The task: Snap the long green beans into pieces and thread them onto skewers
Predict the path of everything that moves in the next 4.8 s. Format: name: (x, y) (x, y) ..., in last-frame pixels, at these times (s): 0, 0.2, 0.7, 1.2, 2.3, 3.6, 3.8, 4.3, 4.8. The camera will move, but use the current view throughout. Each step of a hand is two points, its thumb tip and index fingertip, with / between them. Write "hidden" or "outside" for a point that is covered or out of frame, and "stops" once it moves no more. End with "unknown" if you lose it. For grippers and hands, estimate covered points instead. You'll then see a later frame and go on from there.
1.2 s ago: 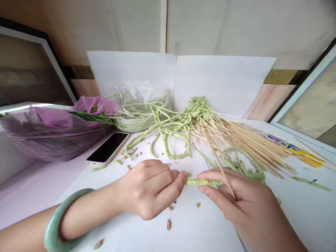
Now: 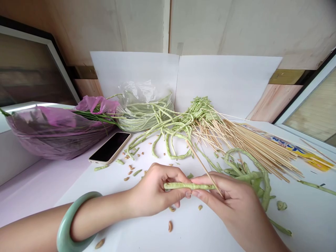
wooden skewer: (204, 167) (205, 168) (199, 177) (176, 206) (194, 180) (184, 177) (181, 183) (177, 213) outside
long green bean: (197, 186) (196, 187) (197, 200) (190, 220) (194, 191) (193, 189) (193, 193) (208, 200) (205, 190)
left hand: (193, 192)/(191, 195) (193, 195)/(191, 198) (190, 205)/(189, 217) (181, 218)/(176, 238) (172, 206)/(180, 192) (192, 201)/(191, 190) (196, 197)/(191, 192) outside/(182, 245) outside/(185, 237)
right hand: (195, 186)/(190, 187) (196, 187)/(190, 188) (192, 201)/(188, 209) (186, 220)/(182, 233) (196, 193)/(187, 200) (194, 188)/(194, 201) (191, 192)/(189, 204) outside (197, 241)/outside

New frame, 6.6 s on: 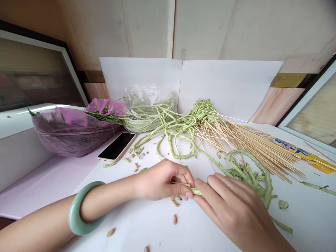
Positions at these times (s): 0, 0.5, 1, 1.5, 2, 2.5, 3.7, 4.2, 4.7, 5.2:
long green bean: (195, 191) (221, 202) (201, 229) (190, 198) (197, 193) (192, 190) (223, 190) (209, 191) (199, 187) (202, 194)
bunch of short green bean pieces: hidden hidden (178, 203) (175, 190) (177, 192) (178, 186) (178, 220) (177, 175) (176, 174) (178, 189)
left hand: (198, 197)/(194, 193) outside (188, 224)/(180, 228) (190, 185)/(188, 194) (191, 189)/(190, 200) (187, 189)/(191, 192) outside/(175, 250) (190, 175)/(186, 182) (186, 166)/(185, 174) (196, 191)/(189, 194)

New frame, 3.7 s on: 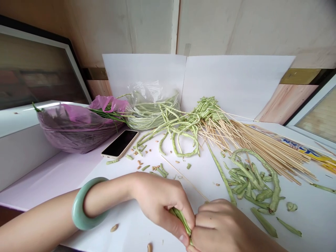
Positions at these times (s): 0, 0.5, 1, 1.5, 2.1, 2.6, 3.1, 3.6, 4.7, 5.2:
long green bean: (229, 190) (215, 191) (203, 186) (206, 194) (197, 185) (218, 165) (207, 175) (196, 183) (202, 191) (215, 187)
bunch of short green bean pieces: (182, 219) (181, 173) (179, 172) (181, 188) (181, 181) (186, 189) (175, 248) (178, 181) (182, 183) (186, 226)
left hand: outside/(179, 249) (195, 174)/(190, 181) (190, 164)/(188, 173) (201, 191)/(193, 193) (201, 185)/(192, 186) (206, 209)/(187, 207) unknown
right hand: (189, 234)/(204, 251) (200, 199)/(205, 198) (206, 185)/(188, 172) (199, 190)/(195, 193) (199, 184)/(199, 197) (193, 198)/(201, 216) unknown

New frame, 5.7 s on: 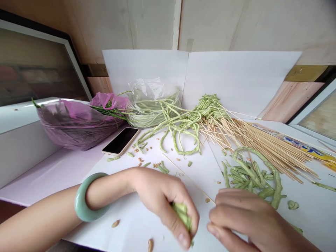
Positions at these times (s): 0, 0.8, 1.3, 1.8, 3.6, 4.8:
long green bean: (210, 188) (199, 193) (205, 191) (226, 185) (215, 217) (215, 184)
bunch of short green bean pieces: (182, 215) (181, 190) (187, 185) (189, 246) (195, 205) (181, 175)
left hand: outside/(181, 236) (206, 186)/(197, 197) (204, 201)/(190, 201) outside (210, 234)/(196, 227) (196, 176)/(190, 182)

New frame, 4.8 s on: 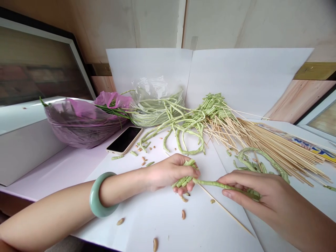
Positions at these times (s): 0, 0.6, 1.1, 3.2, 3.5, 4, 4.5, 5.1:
long green bean: (220, 185) (214, 199) (221, 238) hidden hidden (203, 190) (197, 192) (198, 192)
bunch of short green bean pieces: (185, 175) (198, 187) (203, 231) (197, 234) hidden (184, 167) (179, 166) (175, 170)
left hand: (201, 176)/(195, 182) (224, 211)/(196, 207) outside/(200, 248) outside (227, 241)/(207, 223) (194, 176)/(189, 178) (185, 170)/(181, 166) (178, 149)/(179, 151)

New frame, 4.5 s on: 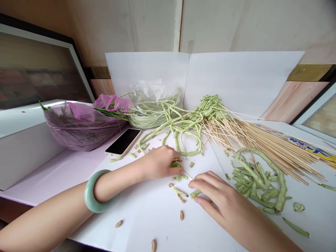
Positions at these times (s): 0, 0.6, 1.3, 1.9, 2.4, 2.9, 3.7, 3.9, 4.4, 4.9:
long curved green bean: (191, 153) (191, 153) (190, 125) (202, 111) (231, 154) (260, 160) (274, 178) (273, 188) (245, 193) (246, 168)
left hand: (183, 171)/(179, 167) (176, 151)/(177, 153) (185, 123)/(183, 126) (207, 100)/(199, 104) (237, 147)/(241, 122) (237, 163)/(236, 181) (252, 182)/(220, 201) (277, 247)/(224, 226) (229, 238)/(206, 234) (220, 157)/(190, 163)
right hand: (199, 194)/(189, 195) (204, 194)/(197, 199) (222, 192)/(218, 201) (220, 178)/(209, 161) (208, 197)/(199, 184) (252, 162)/(244, 163) (233, 185)/(239, 189) (232, 220)/(248, 218) (226, 236)/(241, 229) (219, 198)/(243, 202)

